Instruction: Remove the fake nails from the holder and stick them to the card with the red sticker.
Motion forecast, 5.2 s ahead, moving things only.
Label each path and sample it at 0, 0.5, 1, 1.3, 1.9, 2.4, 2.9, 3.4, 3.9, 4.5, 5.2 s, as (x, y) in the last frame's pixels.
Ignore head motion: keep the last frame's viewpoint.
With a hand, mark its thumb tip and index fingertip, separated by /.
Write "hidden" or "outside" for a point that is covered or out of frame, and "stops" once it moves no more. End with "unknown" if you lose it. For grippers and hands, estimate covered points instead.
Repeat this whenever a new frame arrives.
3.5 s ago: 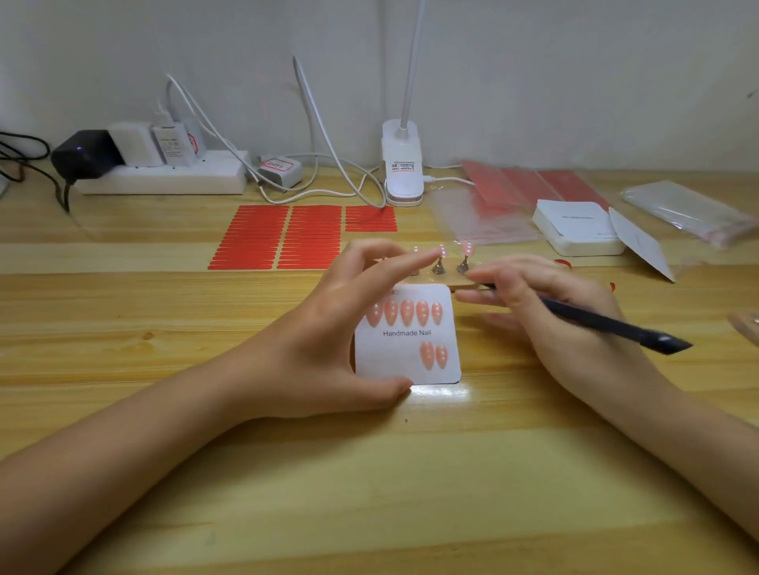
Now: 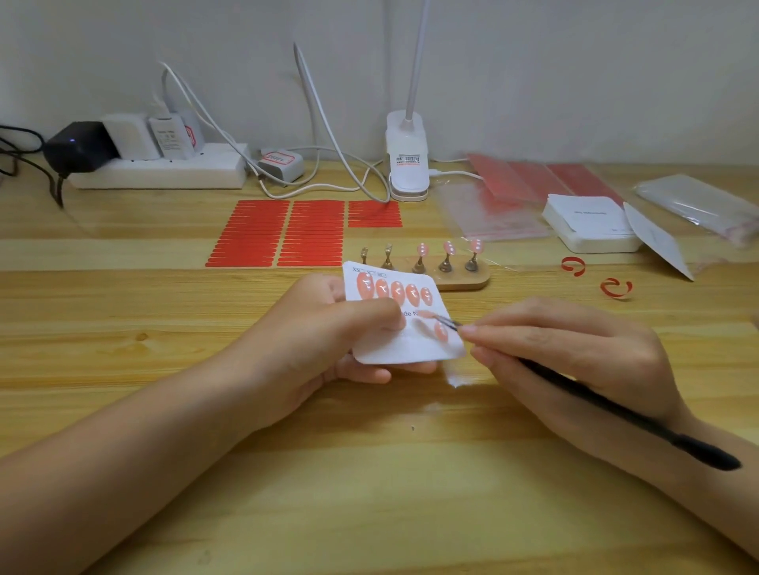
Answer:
white nail display card: (402, 315) (399, 313) (399, 313) (399, 313) (393, 305) (411, 317) (417, 322) (415, 322) (413, 323) (412, 318) (409, 315)
black tweezers: hidden hidden (574, 438) (574, 449) (573, 444) (543, 362) (540, 359) (541, 361) (534, 376) (535, 373) (583, 307)
pink fake nail: hidden hidden (426, 326) (424, 327) (419, 321) (436, 338) (447, 346) (446, 345) (443, 345) (441, 340) (435, 339)
left hand: (404, 325)/(429, 315) (404, 317)/(424, 308) (404, 319)/(424, 311) (404, 319)/(424, 311) (399, 310)/(422, 301) (414, 324)/(435, 310) (425, 332)/(445, 336) (417, 331)/(436, 328) (422, 338)/(435, 326) (418, 326)/(438, 311) (413, 325)/(432, 310)

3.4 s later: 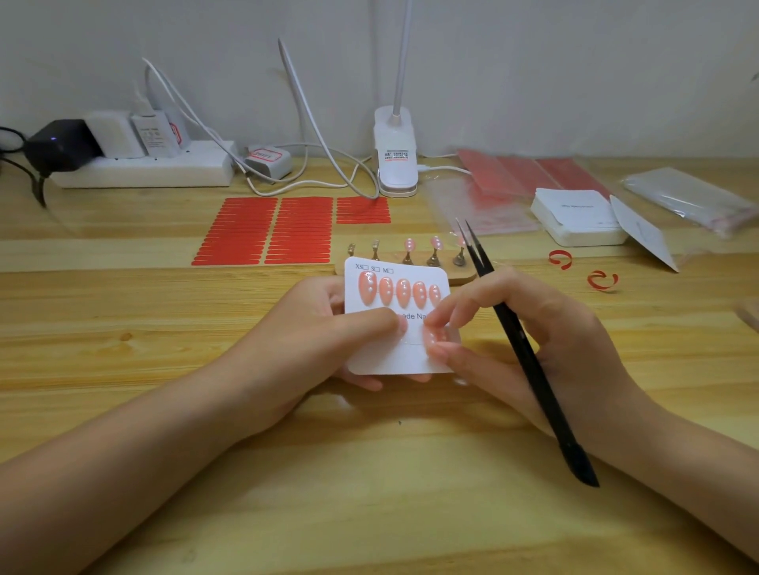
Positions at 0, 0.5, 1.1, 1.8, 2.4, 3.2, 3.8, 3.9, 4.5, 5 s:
white nail display card: (401, 317) (399, 317) (397, 312) (395, 309) (394, 308) (390, 305) (395, 325) (405, 342) (408, 356) (410, 345)
black tweezers: (524, 352) (518, 367) (519, 364) (563, 298) (550, 304) (549, 308) (574, 285) (575, 286) (570, 321) (570, 332)
pink fake nail: (431, 339) (427, 339) (426, 334) (421, 333) (421, 331) (420, 325) (417, 353) (430, 363) (434, 372) (432, 363)
left hand: (403, 326)/(421, 322) (408, 332)/(421, 320) (404, 321)/(423, 306) (399, 319)/(417, 305) (399, 318)/(417, 303) (399, 318)/(414, 302) (405, 309)/(373, 216) (416, 317)/(370, 218) (409, 388)/(424, 347) (402, 382)/(423, 330)
right hand: (435, 338)/(452, 319) (428, 343)/(440, 338) (423, 348)/(432, 320) (518, 308)/(507, 305) (502, 314)/(498, 321) (499, 320)/(500, 323) (538, 264)/(526, 287) (539, 266)/(525, 285) (498, 351)/(489, 339) (487, 357)/(504, 356)

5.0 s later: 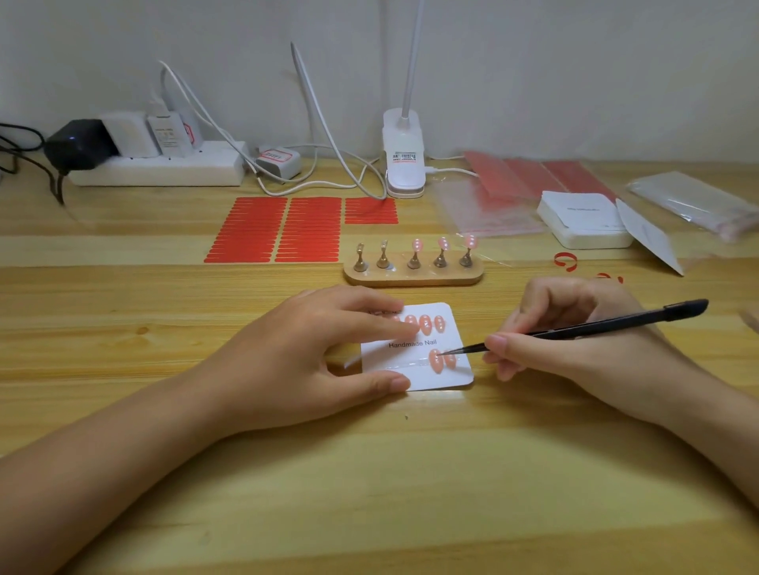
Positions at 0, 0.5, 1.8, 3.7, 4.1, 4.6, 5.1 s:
black tweezers: (574, 332) (574, 338) (608, 279) (519, 275) (533, 246) (534, 244) (585, 231)
pink fake nail: (416, 244) (416, 244) (416, 244) (416, 244) (419, 239) (422, 236) (452, 207)
left hand: (410, 378)/(430, 328) (411, 380)/(431, 328) (422, 361)/(432, 292) (422, 259)/(424, 224) (421, 263)/(422, 228) (422, 261)/(424, 224) (422, 256)/(419, 207)
right hand: (493, 354)/(509, 354) (488, 355)/(498, 360) (590, 277)/(566, 274) (440, 260)/(436, 246) (455, 233)/(460, 234) (458, 228)/(466, 232) (495, 202)/(503, 208)

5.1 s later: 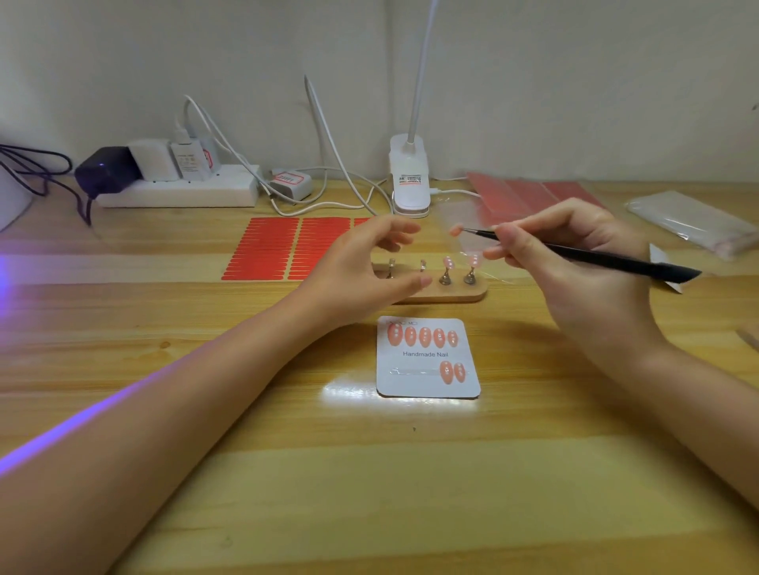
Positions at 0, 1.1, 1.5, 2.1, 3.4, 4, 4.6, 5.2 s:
black tweezers: (580, 254) hidden hidden (606, 410) (499, 304) (481, 301) (485, 305) (487, 307)
pink fake nail: (455, 230) hidden hidden (424, 373) (424, 373) (418, 376) stops
left hand: (427, 275)/(424, 228) (429, 375)/(432, 318) (428, 379)/(431, 322) (430, 376)/(433, 321) (419, 378)/(445, 290) stops

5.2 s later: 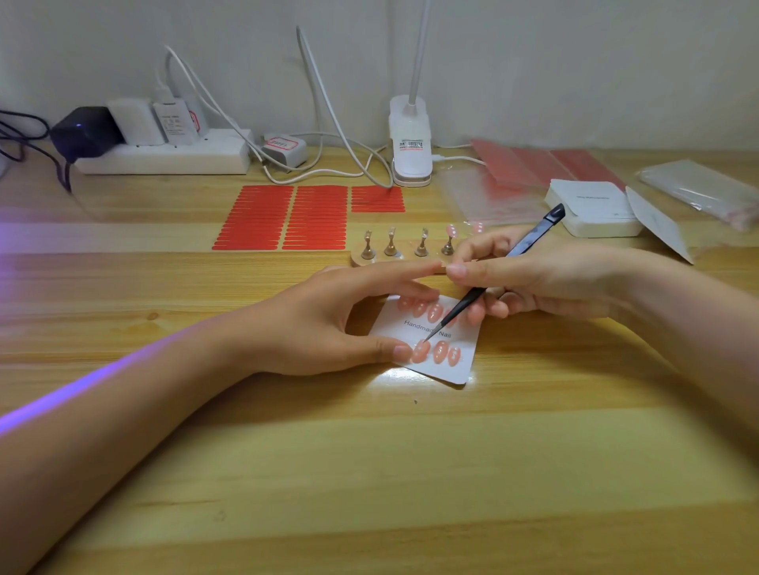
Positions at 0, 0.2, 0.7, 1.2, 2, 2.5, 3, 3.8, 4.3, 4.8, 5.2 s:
black tweezers: (495, 274) (498, 269) (510, 271) (505, 272) (501, 272) (591, 238) (596, 299) (476, 350) (478, 362) (480, 367) (482, 368)
pink fake nail: (420, 351) (423, 346) (430, 339) (426, 346) (426, 349) (437, 341) stops
left hand: (419, 349)/(448, 254) (416, 350)/(445, 260) (414, 353)/(443, 260) (416, 353)/(446, 261) (417, 353)/(445, 261) (437, 360)/(447, 279) (438, 352)/(435, 287) (439, 354)/(433, 280) (439, 352)/(435, 276) stops
right hand: (457, 279)/(465, 290) (462, 277)/(468, 287) (475, 273)/(482, 281) (467, 279)/(477, 286) (459, 285)/(471, 293) (534, 208)/(505, 245) (532, 282)/(508, 291) (422, 353)/(440, 321) (437, 348)/(448, 326) (435, 350)/(452, 325) (433, 348)/(446, 331)

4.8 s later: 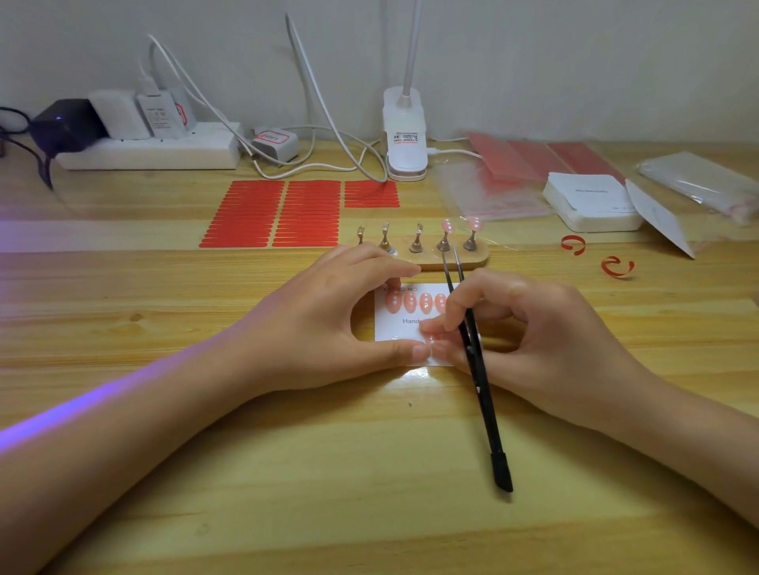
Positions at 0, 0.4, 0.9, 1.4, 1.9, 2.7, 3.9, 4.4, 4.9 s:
black tweezers: (477, 368) (479, 369) (581, 313) (514, 338) (518, 340) (509, 342) (504, 334) (548, 330) (582, 276)
right hand: (431, 350)/(448, 325) (428, 349)/(442, 331) (477, 273)/(496, 286) (415, 348)/(450, 322) (433, 335)/(452, 326) (426, 348)/(448, 318) (428, 344)/(449, 320) (442, 299)/(469, 302) (518, 290)/(490, 287)

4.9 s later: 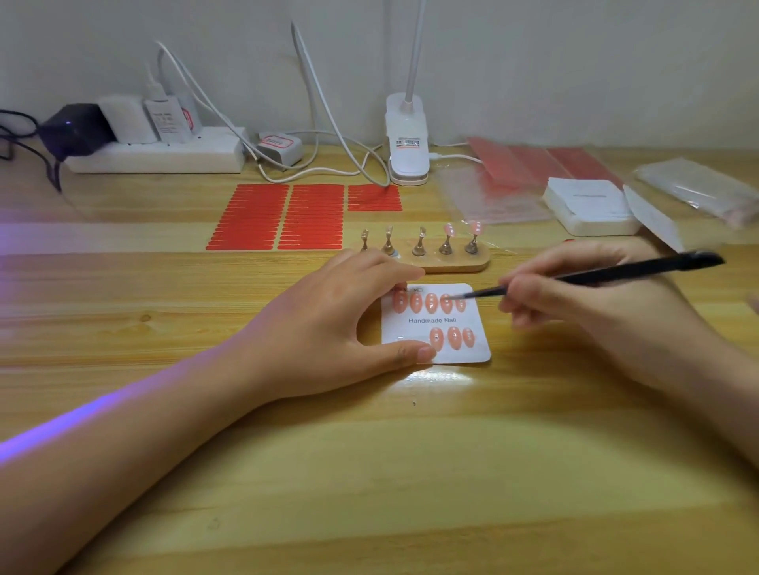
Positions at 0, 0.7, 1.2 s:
black tweezers: (581, 279) (575, 312) (572, 319)
right hand: (520, 292)/(493, 289) (492, 331)/(511, 327) (473, 329)/(514, 339)

